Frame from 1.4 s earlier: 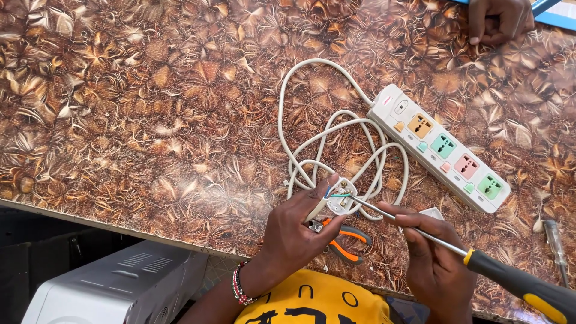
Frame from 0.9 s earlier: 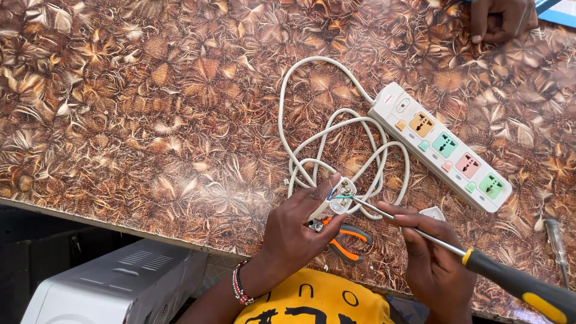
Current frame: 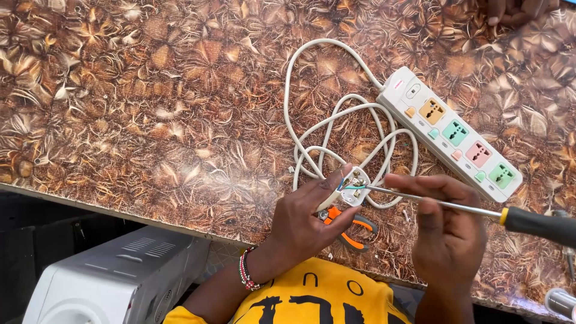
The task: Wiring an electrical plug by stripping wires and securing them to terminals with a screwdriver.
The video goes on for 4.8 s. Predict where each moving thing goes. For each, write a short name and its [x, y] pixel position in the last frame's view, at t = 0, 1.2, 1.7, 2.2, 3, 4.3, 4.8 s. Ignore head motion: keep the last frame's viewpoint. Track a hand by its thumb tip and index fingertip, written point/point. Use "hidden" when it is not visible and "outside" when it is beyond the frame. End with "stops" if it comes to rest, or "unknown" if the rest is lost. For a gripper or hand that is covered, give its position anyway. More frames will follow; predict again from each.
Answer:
black and yellow screwdriver: [508, 218] [430, 150] [391, 239] [401, 235] [499, 160] [402, 253] [444, 255]
white three-pin plug body: [355, 185] [355, 196] [370, 168] [371, 170] [371, 177] [354, 210] [335, 190]
white power cable: [328, 133] [331, 138] [312, 154] [309, 161] [305, 163] [307, 155] [300, 151]
left hand: [357, 210]/[348, 162] [348, 208]/[356, 171] [330, 178]/[347, 158] [332, 187]/[355, 157] [327, 185]/[340, 156] [326, 209]/[369, 188] [302, 191]/[345, 171]
right hand: [426, 198]/[420, 186] [371, 209]/[373, 197] [368, 206]/[384, 193] [373, 201]/[386, 191] [389, 194]/[390, 184] [451, 280]/[422, 258] [457, 263]/[427, 245]

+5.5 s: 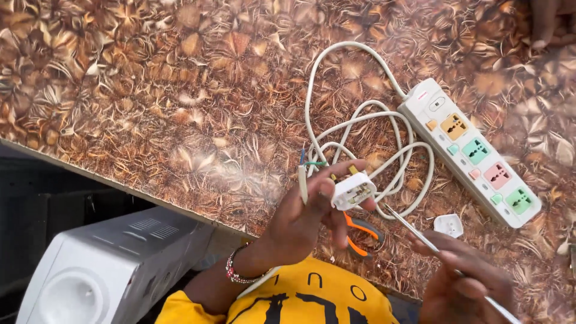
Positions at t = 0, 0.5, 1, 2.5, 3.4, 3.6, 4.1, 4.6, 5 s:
black and yellow screwdriver: [459, 272] [464, 280] [512, 266] [355, 176] stops
white three-pin plug body: [353, 191] [354, 187] [363, 185] [352, 183] [314, 191] [323, 199] [338, 223] [328, 210] [305, 180]
white power cable: [322, 155] [322, 154] [324, 158] [329, 162] [340, 155] [330, 153] [335, 155] [332, 154] [353, 175]
left hand: [330, 186]/[363, 165] [331, 186]/[352, 170] [346, 181]/[356, 176] [373, 211]/[368, 177] [340, 194]/[345, 183] [363, 209]/[357, 193] [373, 224]/[353, 203] [363, 213]/[364, 207] [294, 173]/[330, 170]
right hand: [477, 287]/[450, 259] [438, 253]/[425, 236] [443, 224]/[438, 209] [347, 200]/[361, 189] [418, 210]/[410, 194] [384, 216]/[381, 199] [382, 212]/[392, 202] [375, 225]/[379, 210] [383, 248]/[380, 232]

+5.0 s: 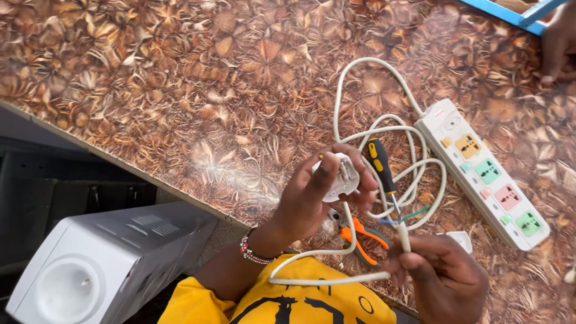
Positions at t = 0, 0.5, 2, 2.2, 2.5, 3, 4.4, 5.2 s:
white three-pin plug body: [339, 176] [349, 178] [363, 169] [362, 170] [358, 165] [354, 163] [359, 164] [361, 182]
white power cable: [378, 180] [373, 189] [380, 197] [378, 197] [373, 197] [370, 196] [370, 193] [368, 143]
left hand: [333, 168]/[361, 170] [316, 151]/[369, 167] [365, 183]/[371, 149] [365, 185]/[370, 150] [362, 187]/[365, 145] [348, 180]/[358, 141] [359, 174]/[369, 145] [367, 194]/[372, 167]
right hand: [404, 251]/[401, 236] [374, 229]/[371, 220] [377, 212]/[383, 210] [377, 214]/[381, 209] [374, 208]/[378, 210] [369, 203]/[373, 205] [370, 201]/[374, 203] [367, 218]/[373, 206]

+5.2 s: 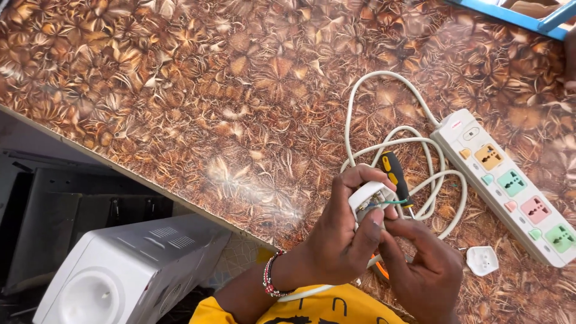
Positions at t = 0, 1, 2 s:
black and yellow screwdriver: [401, 191] [401, 191] [510, 235]
white three-pin plug body: [372, 201] [373, 204] [353, 187]
white power cable: [378, 157] [379, 149] [381, 174]
left hand: [377, 213]/[383, 184] [376, 217]/[382, 190] [360, 194]/[365, 173]
right hand: [379, 234]/[385, 222] [374, 242]/[379, 237] [486, 256]/[509, 234]

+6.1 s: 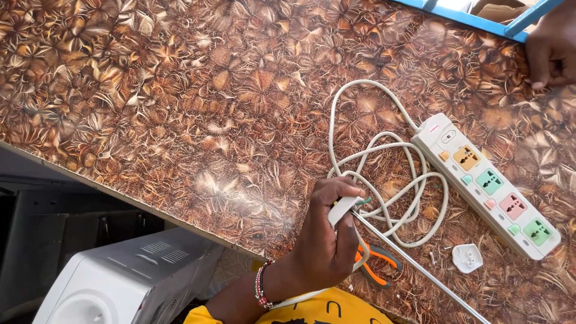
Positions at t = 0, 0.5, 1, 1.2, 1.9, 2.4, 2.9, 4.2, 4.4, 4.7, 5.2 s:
black and yellow screwdriver: hidden [449, 283] [505, 279] [543, 277] [412, 195] stops
white three-pin plug body: [343, 209] [341, 206] [340, 195] [331, 192] [357, 211] [344, 216] [346, 234] [310, 224] [316, 246] [319, 248] [326, 242]
white power cable: [362, 176] [359, 175] [357, 170] [356, 171] [370, 234] [353, 247] [354, 192] [354, 199] [354, 203] [353, 203] [354, 198]
left hand: [348, 216]/[354, 195] [346, 212]/[352, 191] [344, 206]/[348, 182] [338, 216]/[340, 176] [360, 247]/[366, 189] [337, 236]/[363, 196] [344, 253]/[362, 214] [332, 246]/[327, 203] [362, 254]/[358, 235] [362, 255]/[362, 242] [358, 240]/[364, 242]

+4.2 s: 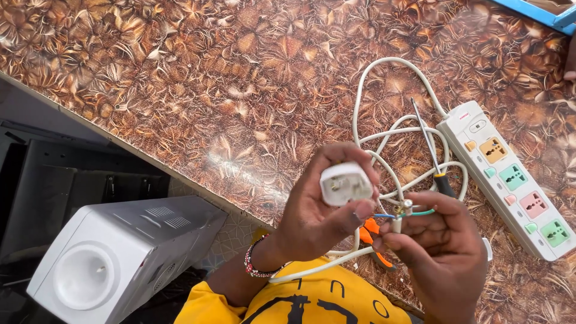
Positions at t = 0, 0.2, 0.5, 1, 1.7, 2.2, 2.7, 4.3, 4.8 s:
white three-pin plug body: [347, 184] [347, 210] [351, 211] [354, 209] [367, 181] [377, 189] [371, 198] [342, 155] [342, 152]
white power cable: [387, 169] [393, 169] [393, 167] [390, 167] [394, 172] [389, 146] [393, 159] [381, 157] [381, 157]
left hand: [370, 207]/[366, 165] [396, 221]/[393, 202] [397, 221]/[398, 208] [391, 208]/[394, 213] [350, 175]/[373, 161] [353, 193]/[374, 174] [360, 217]/[367, 185] [328, 149]/[334, 140] [332, 160]/[334, 149]
right hand: [384, 236]/[409, 201] [401, 237]/[408, 202] [411, 230]/[409, 218] [397, 220]/[396, 196] [405, 219]/[412, 210] [385, 207]/[407, 210] [397, 230]/[423, 235] unknown

